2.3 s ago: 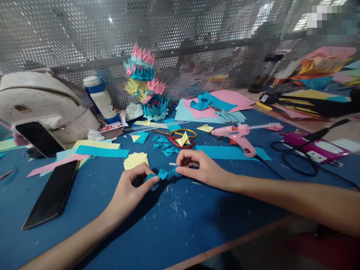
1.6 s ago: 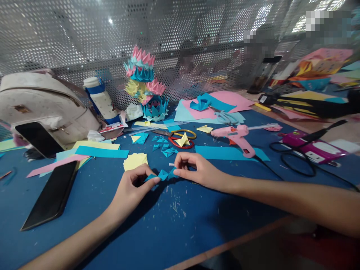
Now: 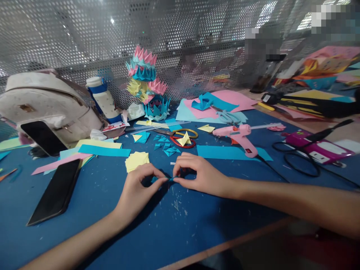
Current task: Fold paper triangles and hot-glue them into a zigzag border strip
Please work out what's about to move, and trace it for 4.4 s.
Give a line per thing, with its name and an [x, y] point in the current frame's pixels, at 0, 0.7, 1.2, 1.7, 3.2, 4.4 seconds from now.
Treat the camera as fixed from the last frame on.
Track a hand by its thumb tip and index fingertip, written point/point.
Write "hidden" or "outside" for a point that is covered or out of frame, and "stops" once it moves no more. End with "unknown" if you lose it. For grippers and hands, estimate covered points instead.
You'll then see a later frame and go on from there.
blue paper zigzag strip: [165, 179] [168, 185] [171, 189] [169, 191] stops
short white stick: [173, 164] [173, 164] [172, 163] [170, 180] [168, 189] [168, 191]
left hand: [166, 177]/[165, 182] [167, 188]/[165, 195] [178, 215]/[175, 203] [178, 222]/[175, 203] [177, 219]/[175, 203] [176, 216]/[176, 205]
right hand: [174, 179]/[176, 179] [176, 191]/[182, 188] [176, 171]/[175, 170] [172, 179]/[172, 178] [169, 187]/[171, 192] [167, 189]/[167, 191]

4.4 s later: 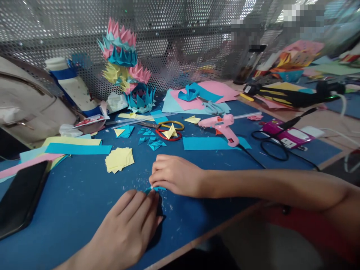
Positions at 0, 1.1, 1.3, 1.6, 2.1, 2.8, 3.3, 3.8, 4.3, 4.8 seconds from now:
blue paper zigzag strip: [152, 190] [154, 188] [155, 187] [155, 186] [153, 187] [144, 175] [142, 177] [146, 183] stops
short white stick: [152, 187] [153, 186] [158, 183] [160, 181] [160, 164] hidden hidden hidden hidden hidden
left hand: [160, 212]/[161, 200] [160, 209]/[159, 199] [159, 208]/[160, 198] [157, 208]/[160, 199] [152, 194]/[155, 188] [142, 179]/[142, 175] [144, 178]/[143, 174] [149, 185]/[147, 177] [151, 190]/[149, 180] [151, 189]/[149, 180]
right hand: [152, 185]/[153, 186] [155, 182]/[157, 185] [157, 180]/[159, 184] [159, 180]/[160, 182] [160, 163]/[159, 165] [155, 173]/[162, 177] [153, 175]/[157, 178] [152, 184]/[155, 183] [152, 188]/[155, 187] [152, 188]/[155, 188]

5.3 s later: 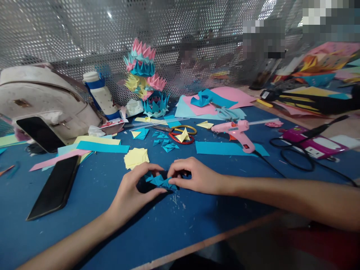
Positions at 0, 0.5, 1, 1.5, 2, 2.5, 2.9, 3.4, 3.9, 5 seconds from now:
blue paper zigzag strip: [160, 181] [162, 179] [158, 178] [157, 178] [156, 174] [154, 168] stops
pink hot glue gun: [237, 131] [237, 131] [237, 131] [237, 131] [238, 131] [215, 133] [193, 144] [195, 145] [196, 146] [198, 148]
left hand: [165, 186]/[163, 172] [158, 179]/[158, 179] [157, 177]/[156, 179] [156, 176]/[155, 177] [155, 173]/[154, 175] [150, 167]/[150, 168] [149, 168]/[150, 170] stops
right hand: [168, 182]/[169, 183] [169, 177]/[169, 176] [171, 176]/[170, 173] [250, 156]/[261, 171] [236, 140]/[237, 143] [210, 148]/[202, 152] [197, 155]/[193, 163] [196, 153]/[202, 168] [197, 154]/[204, 168] [199, 157]/[209, 164]

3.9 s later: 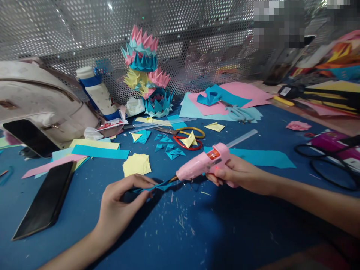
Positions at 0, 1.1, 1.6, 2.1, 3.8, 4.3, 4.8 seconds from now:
blue paper zigzag strip: [156, 187] [155, 186] [154, 184] [156, 187] [158, 190] [157, 189] [143, 189]
pink hot glue gun: [209, 161] [212, 164] [216, 161] hidden [272, 136] stops
right hand: [209, 172]/[217, 184] [212, 175]/[223, 180] [217, 171]/[215, 179] unknown

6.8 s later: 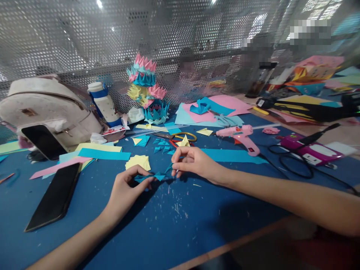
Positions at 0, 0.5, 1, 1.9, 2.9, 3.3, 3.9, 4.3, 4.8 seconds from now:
blue paper zigzag strip: [154, 178] [153, 177] [153, 176] [161, 183] [161, 185] [158, 182] [159, 185] [164, 185] [165, 187]
folded blue paper triangle: [169, 168] [169, 173] [168, 174] [170, 182] [170, 185] [169, 183] [170, 187] [171, 188] [173, 190]
left hand: [153, 176]/[150, 180] [153, 176]/[150, 181] [155, 176]/[149, 180] [160, 186]/[160, 179] [163, 190]/[161, 180] [160, 181]/[159, 179] [160, 182]/[159, 185] [165, 185]/[163, 188] [164, 189]/[159, 200]
right hand: [171, 169]/[177, 163] [169, 173]/[176, 170] [168, 174]/[173, 173] [164, 185]/[172, 180] [165, 184]/[172, 183] [167, 182]/[171, 181] [167, 186]/[170, 185] [169, 186]/[171, 187] [171, 190]/[179, 191]

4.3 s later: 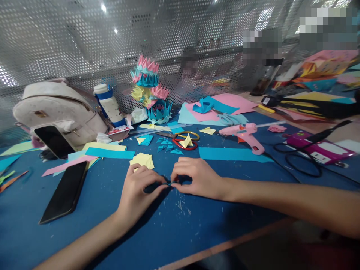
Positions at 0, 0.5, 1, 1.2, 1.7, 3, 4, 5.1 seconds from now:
blue paper zigzag strip: [168, 182] [169, 185] [170, 190] stops
short white stick: hidden hidden [180, 168] [180, 168] [178, 172] [173, 193] stops
folded blue paper triangle: [174, 186] [176, 187] [178, 189] [177, 189] [178, 190] stops
left hand: [168, 183]/[167, 185] [168, 186]/[163, 197] [178, 205]/[175, 200] [181, 210]/[176, 198] [179, 212]/[176, 199] [176, 209]/[176, 198] stops
right hand: [172, 183]/[174, 184] [175, 187]/[182, 189] [190, 192]/[194, 189] [203, 159]/[203, 161] [179, 171]/[180, 172] [176, 188]/[178, 194] [175, 187]/[175, 190] [176, 189]/[176, 193]

